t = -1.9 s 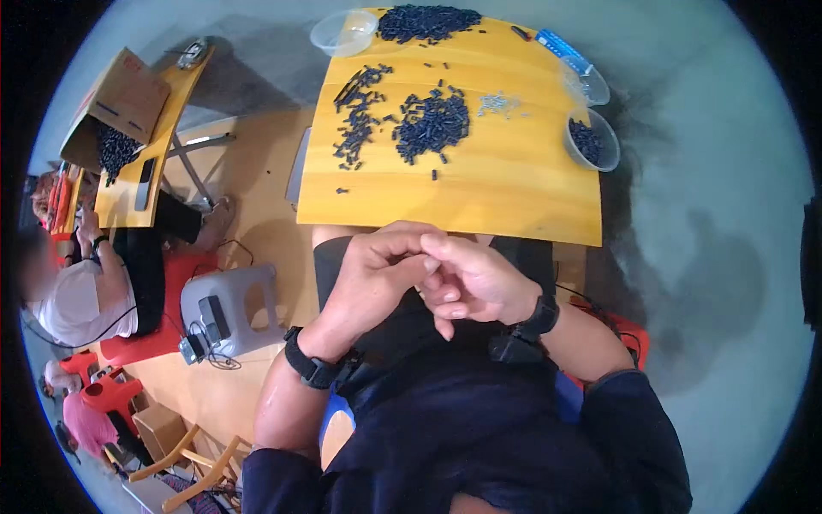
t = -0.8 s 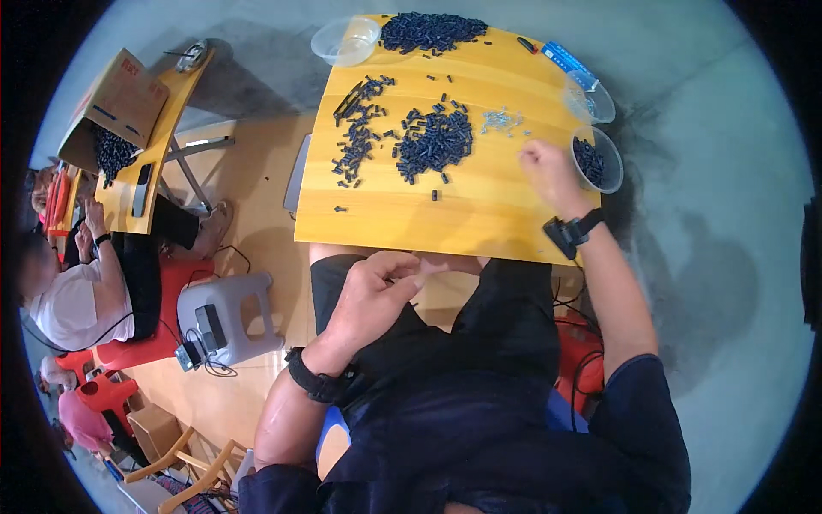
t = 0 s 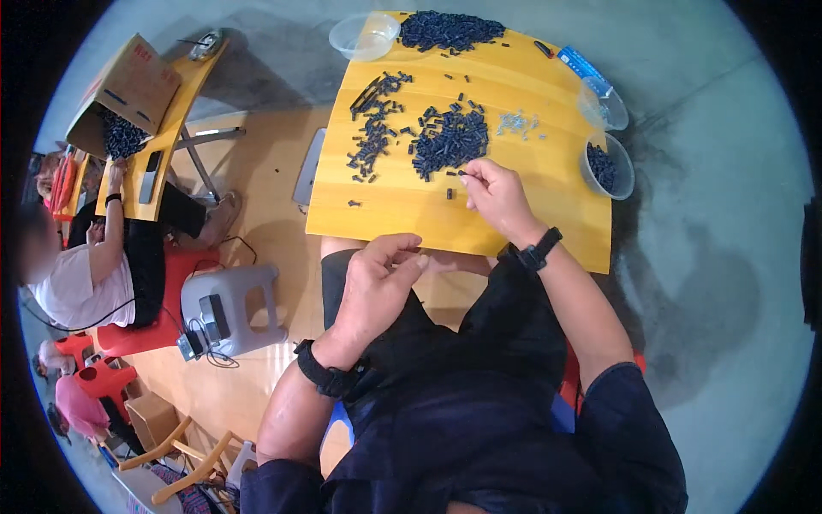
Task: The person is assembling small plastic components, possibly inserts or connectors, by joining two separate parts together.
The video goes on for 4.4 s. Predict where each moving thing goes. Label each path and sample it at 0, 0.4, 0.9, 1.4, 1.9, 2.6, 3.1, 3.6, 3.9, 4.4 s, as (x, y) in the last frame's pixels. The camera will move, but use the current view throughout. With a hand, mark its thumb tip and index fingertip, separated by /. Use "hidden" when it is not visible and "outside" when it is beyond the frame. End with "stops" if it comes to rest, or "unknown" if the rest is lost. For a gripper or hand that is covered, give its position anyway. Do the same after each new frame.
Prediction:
black plastic sleeve: (461, 172) (434, 228) (440, 251) (446, 272) (444, 274) (440, 274) (439, 272) (440, 270) (439, 249) (442, 269)
left hand: (420, 259)/(415, 243) (421, 250)/(419, 225) (423, 260)/(427, 251) (433, 274)/(440, 271) (436, 282)/(440, 284) (433, 284)/(436, 284) (431, 280)/(435, 278) (433, 279)/(439, 278) (431, 261)/(441, 253) (436, 263)/(445, 256)
right hand: (464, 180)/(466, 181) (443, 230)/(440, 224) (436, 261)/(432, 255) (445, 277)/(444, 273) (513, 141)/(508, 133) (511, 149)/(511, 149) (518, 156)/(515, 153) (499, 163)/(500, 162) (502, 165)/(503, 165) (499, 184)/(488, 180)

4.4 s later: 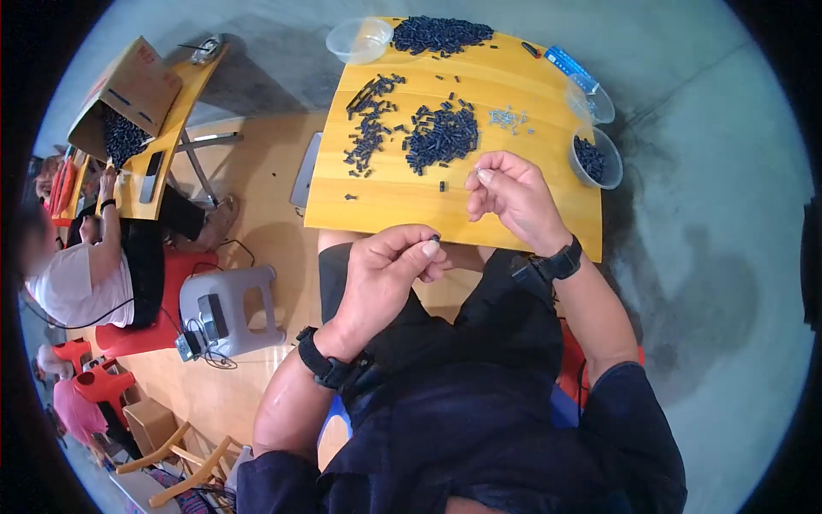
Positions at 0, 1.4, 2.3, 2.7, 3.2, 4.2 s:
black plastic sleeve: (434, 239) (443, 243) (446, 249) (449, 251) (453, 254) (431, 233)
small silver metal insert: (477, 171) (445, 239) (448, 249) (451, 251) (454, 253) (431, 232)
left hand: (429, 245)/(438, 239) (438, 252)/(451, 242) (444, 256)/(454, 254) (450, 265)/(461, 265) (444, 261)/(452, 256) (426, 245)/(435, 232)
right hand: (488, 171)/(477, 168) (455, 238)/(447, 235) (460, 252)/(454, 247) (469, 273)/(455, 261) (457, 165)/(453, 163) (474, 168)/(469, 170)

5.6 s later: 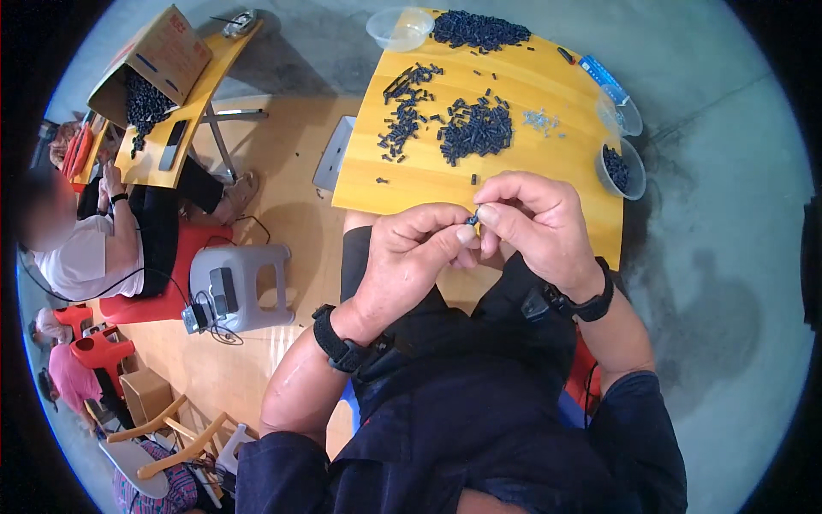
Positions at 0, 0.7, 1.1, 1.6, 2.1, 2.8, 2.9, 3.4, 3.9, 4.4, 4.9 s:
black plastic sleeve: (470, 222) (469, 220) (466, 219) (470, 221) (469, 223) (474, 230) (472, 231) (469, 229) (480, 242) hidden hidden
left hand: (465, 231)/(476, 222) (464, 229)/(476, 223) (464, 228)/(475, 221) (466, 230)/(475, 225) (465, 232)/(474, 228) (468, 235)/(476, 232) (469, 237)/(477, 234) (465, 236)/(476, 233) (474, 244)/(487, 246) (477, 244)/(488, 239) (478, 249)/(488, 233)
right hand: (487, 210)/(479, 207) (485, 203)/(474, 208) (481, 203)/(476, 217) (490, 205)/(487, 215) (485, 205)/(490, 219) (485, 214)/(489, 225) (479, 215)/(485, 226) (475, 210)/(476, 226) (487, 224)/(485, 235) (486, 218)/(494, 240) (481, 217)/(484, 272)

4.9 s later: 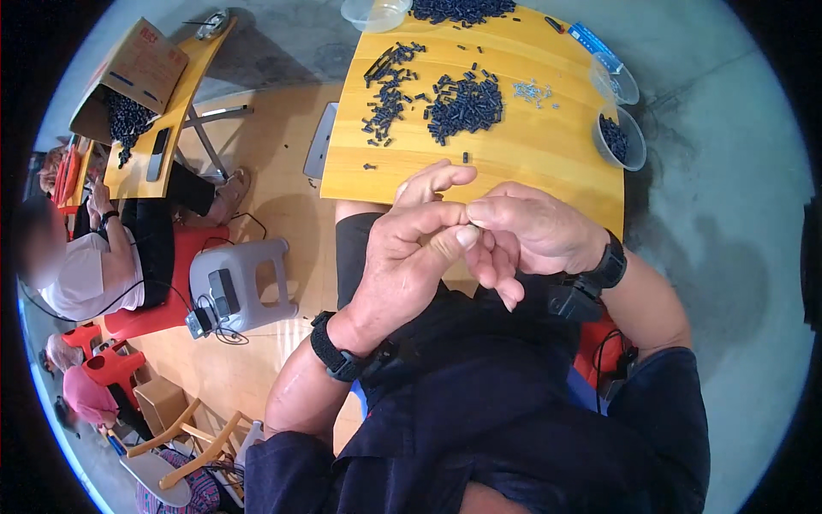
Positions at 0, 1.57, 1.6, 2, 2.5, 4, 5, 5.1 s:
left hand: (471, 235)/(481, 216) (464, 245)/(478, 234) (464, 244)/(477, 234) (462, 245)/(475, 237) (461, 241)/(474, 235) (473, 254)/(492, 239) (466, 243)/(484, 232) (462, 237)/(476, 228)
right hand: (472, 201)/(479, 259) (453, 211)/(475, 261) (454, 211)/(475, 264) (459, 212)/(480, 265) (461, 210)/(470, 263) (466, 212)/(482, 268) (461, 215)/(468, 257) (463, 204)/(469, 254)

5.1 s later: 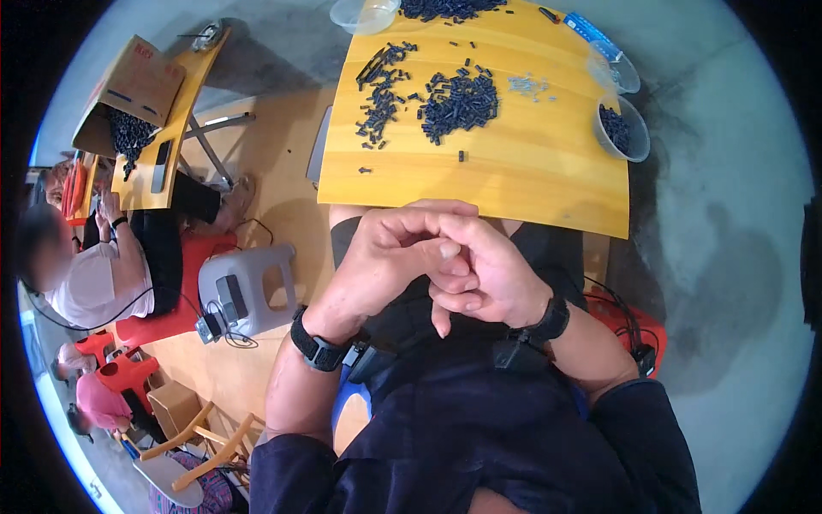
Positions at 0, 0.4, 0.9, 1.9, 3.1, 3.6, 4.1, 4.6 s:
black plastic sleeve: (461, 155) (461, 155) (461, 155) (462, 151) (440, 232) (438, 216) stops
left hand: (450, 240)/(465, 230) (451, 238)/(460, 242) (442, 230)/(444, 204) (441, 236)/(440, 220) (432, 242)/(435, 241) (436, 231)/(441, 222) (435, 228)/(440, 219) (439, 222)/(444, 211)
right hand: (450, 206)/(457, 258) (468, 196)/(454, 267) (538, 163)/(534, 190) (462, 160)/(471, 157) (473, 155)/(469, 161) (503, 114)/(506, 110) (511, 111)/(513, 115) (509, 137)/(502, 136)

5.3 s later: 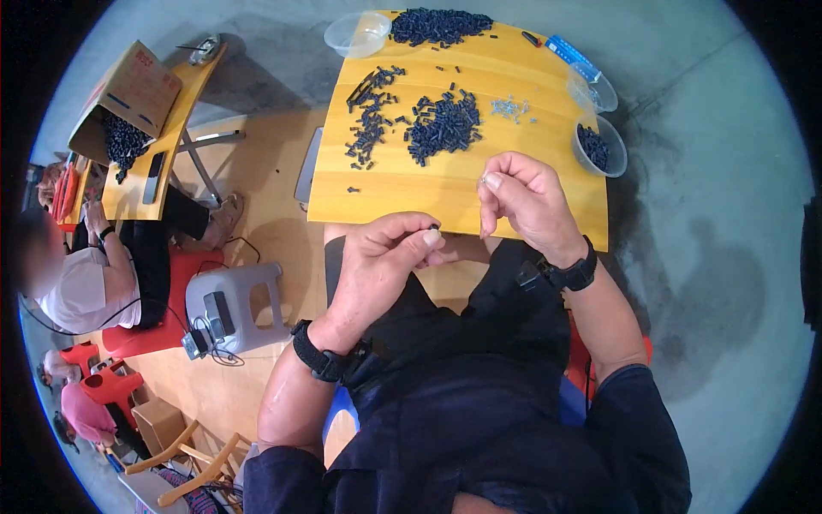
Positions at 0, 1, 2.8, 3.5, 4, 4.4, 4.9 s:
black plastic sleeve: (434, 229) (438, 225) (429, 225) (434, 225) (439, 245) (451, 247) (443, 243)
small silver metal insert: (482, 181) (446, 218) hidden (435, 224) (439, 243) (452, 246) (445, 243)
left hand: (430, 234)/(437, 225) (435, 236)/(443, 222) (431, 231)/(439, 225) (427, 234)/(437, 226) (437, 246)/(448, 248) (448, 255)/(456, 254) (441, 249)/(445, 246)
right hand: (492, 179)/(483, 186) (460, 211)/(448, 217) (442, 220)/(441, 213) (442, 241)/(440, 227) (446, 251)/(448, 246) (471, 221)/(469, 230) (490, 147)/(490, 147)

